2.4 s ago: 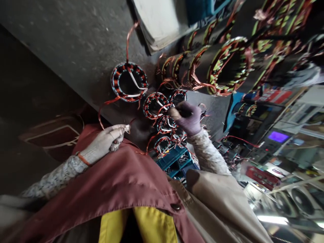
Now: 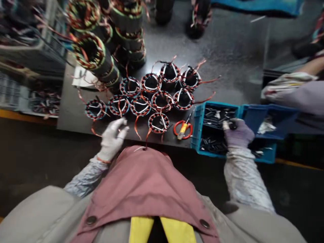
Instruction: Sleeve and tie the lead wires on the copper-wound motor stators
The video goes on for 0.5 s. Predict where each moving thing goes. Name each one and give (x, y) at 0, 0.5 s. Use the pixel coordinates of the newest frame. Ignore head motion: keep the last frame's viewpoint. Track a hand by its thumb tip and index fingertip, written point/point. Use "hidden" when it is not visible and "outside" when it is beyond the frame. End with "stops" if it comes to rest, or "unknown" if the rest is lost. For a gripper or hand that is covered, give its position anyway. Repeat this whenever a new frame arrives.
left hand: (127, 128)/(126, 119) (100, 121)/(102, 109)
right hand: (224, 121)/(229, 124) (128, 115)/(137, 107)

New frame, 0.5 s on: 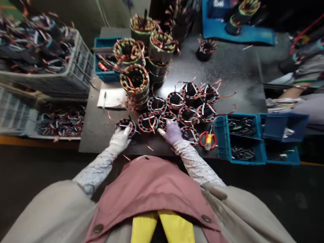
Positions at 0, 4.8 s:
copper-wound stator with sleeved leads: (126, 127) outside
copper-wound stator with sleeved leads: (168, 122) (32, 146)
left hand: (129, 138)/(129, 126) outside
right hand: (159, 131)/(166, 122) (10, 150)/(18, 144)

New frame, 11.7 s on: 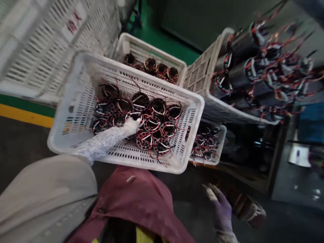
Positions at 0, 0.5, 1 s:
right hand: (207, 189)/(208, 187) (190, 218)/(187, 213) (251, 232)/(248, 232)

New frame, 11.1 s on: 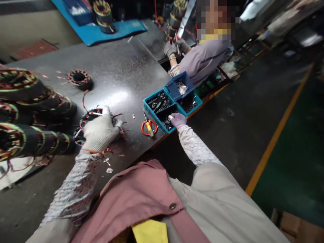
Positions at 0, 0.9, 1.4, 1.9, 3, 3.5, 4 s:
stack of copper-wound stators: (97, 124) (107, 125) (109, 123) (101, 130) (105, 130) (116, 123) (108, 130)
black insulating sleeve: hidden (130, 118) (119, 118) (123, 122) stops
left hand: (121, 118)/(107, 112) (115, 129)/(114, 117) (120, 131)/(119, 116) (115, 138)/(107, 119) (119, 139)/(112, 120) (125, 138)/(126, 120) (122, 138)/(120, 122)
right hand: (169, 117)/(171, 118) (134, 120)/(134, 121) (128, 121)/(126, 119) (135, 118)/(132, 114) (167, 121)/(168, 119) unknown

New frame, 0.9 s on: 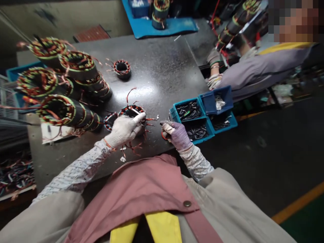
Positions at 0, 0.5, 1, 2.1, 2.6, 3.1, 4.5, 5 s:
stack of copper-wound stators: (133, 119) (135, 118) (126, 121) (130, 123) (143, 121) (132, 124) (122, 124) (124, 123)
black insulating sleeve: (163, 124) (150, 119) (154, 124) stops
left hand: (140, 126)/(142, 114) (144, 129)/(146, 114) (137, 133)/(135, 114) (141, 136)/(140, 116) (148, 138)/(153, 121) (144, 137)/(146, 120) (136, 136)/(136, 117) (137, 134)/(133, 115)
right hand: (162, 124)/(160, 124) (154, 122)/(152, 119) (161, 120)/(158, 115) (187, 131)/(188, 129) unknown

